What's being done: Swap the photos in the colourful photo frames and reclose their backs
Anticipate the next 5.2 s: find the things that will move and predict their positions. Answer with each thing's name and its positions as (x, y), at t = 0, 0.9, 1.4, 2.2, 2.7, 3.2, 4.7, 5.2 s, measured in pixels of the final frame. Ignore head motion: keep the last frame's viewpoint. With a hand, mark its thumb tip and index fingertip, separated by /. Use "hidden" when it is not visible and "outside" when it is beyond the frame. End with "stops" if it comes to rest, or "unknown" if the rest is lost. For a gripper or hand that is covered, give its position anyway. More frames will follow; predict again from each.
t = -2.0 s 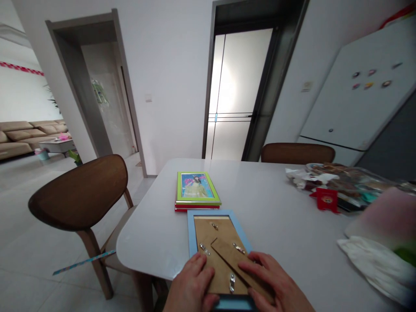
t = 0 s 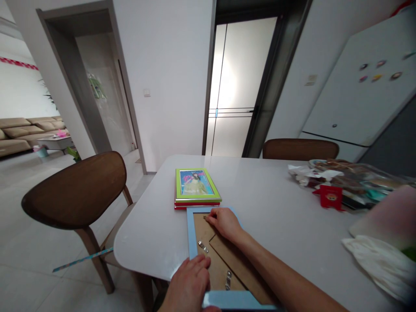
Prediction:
light blue photo frame: (221, 254) (220, 257) (220, 254) (218, 254) (247, 230) (273, 208) (272, 227) (272, 227)
lime green photo frame: (196, 185) (196, 185) (196, 185) (196, 185) (196, 185) (196, 185) (207, 210) (209, 257)
right hand: (209, 217)/(209, 220) (209, 213)/(210, 216) (199, 248)/(200, 255) (239, 304)/(221, 296) (282, 266)/(262, 248) (314, 240)/(314, 222) (224, 237)/(219, 211) (235, 268)/(224, 243)

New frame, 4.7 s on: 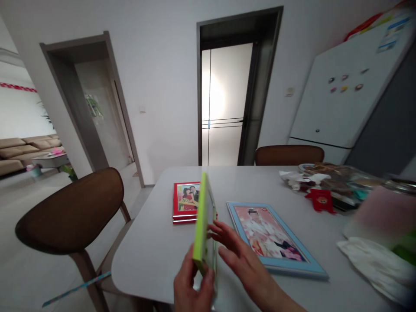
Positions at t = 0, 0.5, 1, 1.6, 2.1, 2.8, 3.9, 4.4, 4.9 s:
lime green photo frame: (204, 224) (210, 274) (206, 279) (208, 280) (210, 281) (209, 278) (217, 276) (215, 276) (220, 276)
brown backing board of the green frame: hidden (209, 271) (203, 274) (203, 277) (204, 279) (203, 274) (187, 269) (150, 275) (141, 274)
photo of a woman in a pale gown: (194, 194) (194, 194) (194, 194) (194, 194) (194, 194) (194, 194) (194, 194) (194, 194) (219, 267)
left hand: (208, 266)/(201, 243) outside/(232, 310) (178, 282)/(176, 256) (181, 285)/(182, 257) (184, 283)/(183, 255) (183, 285)/(183, 256) (170, 254)/(173, 258) (134, 263)/(130, 254) outside/(237, 277)
right hand: (220, 250)/(215, 224) (235, 283)/(223, 257) (226, 261)/(221, 262) (202, 239)/(199, 240) (194, 256)/(192, 248) outside/(215, 311) (212, 269)/(205, 250) (239, 260)/(230, 237) (236, 254)/(235, 224)

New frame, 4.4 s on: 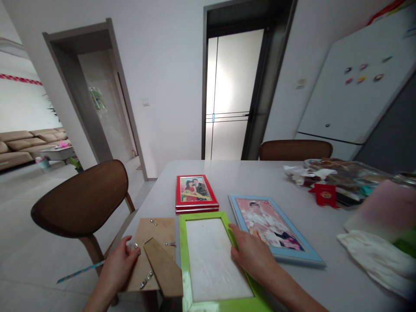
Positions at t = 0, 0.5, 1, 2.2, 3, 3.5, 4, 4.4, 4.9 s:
brown backing board of the green frame: (155, 255) (147, 249) (147, 249) (147, 249) (147, 249) (147, 249) (154, 246) (193, 250) (207, 245)
photo of a woman in a pale gown: (214, 257) (218, 252) (171, 245) (181, 231) (214, 252) (212, 254) (214, 253) (214, 253) hidden
left hand: (139, 246)/(136, 238) (251, 311)/(236, 259) (158, 263)/(149, 242) (174, 260)/(176, 237) (196, 286)/(198, 255) (183, 285)/(188, 255) (136, 276)/(142, 254) (190, 289)/(193, 259) (206, 291)/(206, 266)
right hand: (238, 246)/(230, 226) (236, 239)/(236, 213) (236, 241)/(233, 221) (194, 228)/(197, 212) (222, 232)/(215, 223) (226, 236)/(226, 228) (155, 290)/(154, 257) (231, 289)/(217, 263) (236, 281)/(223, 262)

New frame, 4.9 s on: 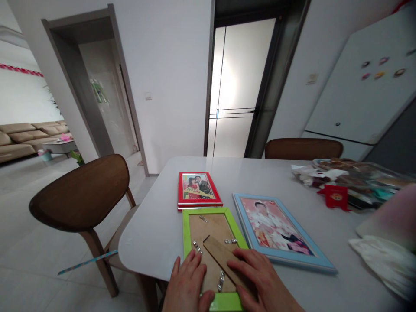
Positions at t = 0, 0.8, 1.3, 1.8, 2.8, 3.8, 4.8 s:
lime green photo frame: (216, 254) (216, 255) (217, 254) (217, 254) (217, 255) (253, 228) (276, 225)
left hand: (209, 294)/(208, 268) outside/(210, 292) outside/(207, 297) outside/(207, 297) outside/(207, 296) (272, 281)/(234, 233) (197, 208)/(200, 197)
right hand: (240, 285)/(227, 264) (237, 246)/(230, 245) (200, 253)/(196, 254) (205, 224)/(201, 223) (230, 303)/(217, 301) (263, 240)/(249, 229) (249, 239)/(240, 223)

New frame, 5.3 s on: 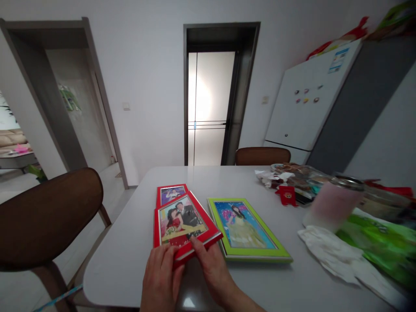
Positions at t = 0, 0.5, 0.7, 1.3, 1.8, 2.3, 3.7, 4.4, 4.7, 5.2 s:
red photo frame: (183, 225) (185, 271) (188, 272) (188, 272) (188, 271) (188, 272) (188, 272) (189, 273) (189, 272) (190, 265)
brown backing board of the red frame: hidden (180, 269) (180, 272) (177, 271) (176, 272) (176, 271) (172, 274) (124, 287) (123, 289) (102, 294)
photo of a couple in red dress and dark suit: (181, 223) hidden hidden hidden hidden hidden hidden (187, 271) (187, 270) (187, 260)
left hand: (178, 262)/(178, 247) (157, 275)/(158, 255) (161, 277)/(153, 253) (158, 281)/(156, 252) (158, 281)/(154, 252) (158, 282)/(155, 254) (163, 274)/(161, 255) (111, 271)/(113, 269) (116, 273)/(112, 254) (212, 305)/(206, 258)
right hand: (194, 237)/(187, 226) outside/(165, 302) outside/(158, 307) (206, 255)/(198, 259) (194, 253)/(187, 251) (168, 253)/(167, 254) (191, 273)/(181, 258) (209, 265)/(203, 246) (214, 259)/(206, 232) (205, 250)/(207, 221)

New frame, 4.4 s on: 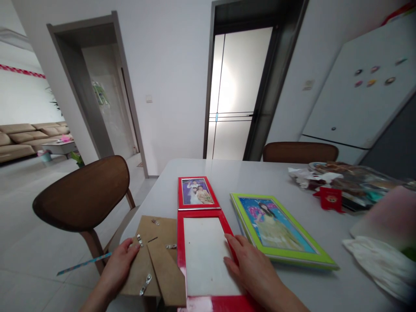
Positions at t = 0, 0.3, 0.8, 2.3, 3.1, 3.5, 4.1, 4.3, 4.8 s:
red photo frame: (211, 258) (211, 257) (215, 251) (214, 257) stops
brown backing board of the red frame: (158, 257) (158, 258) (148, 255) stops
photo of a couple in red dress and dark suit: (209, 256) (210, 255) (213, 245) (175, 253) (223, 253) (220, 254) (217, 251) (215, 249) (211, 252)
left hand: (142, 242)/(143, 241) (146, 245)/(142, 230) (239, 290)/(232, 247) (176, 292)/(183, 254) (192, 259)/(184, 236) (202, 292)/(197, 253) (197, 295)/(200, 259) (198, 296)/(201, 259) (205, 291)/(203, 267)
right hand: (232, 255)/(226, 236) (238, 250)/(229, 223) (233, 238)/(233, 212) (190, 248)/(191, 226) (230, 234)/(224, 219) (226, 233)/(223, 218) (226, 234)/(219, 220) (224, 235)/(217, 220) (223, 239)/(222, 222)

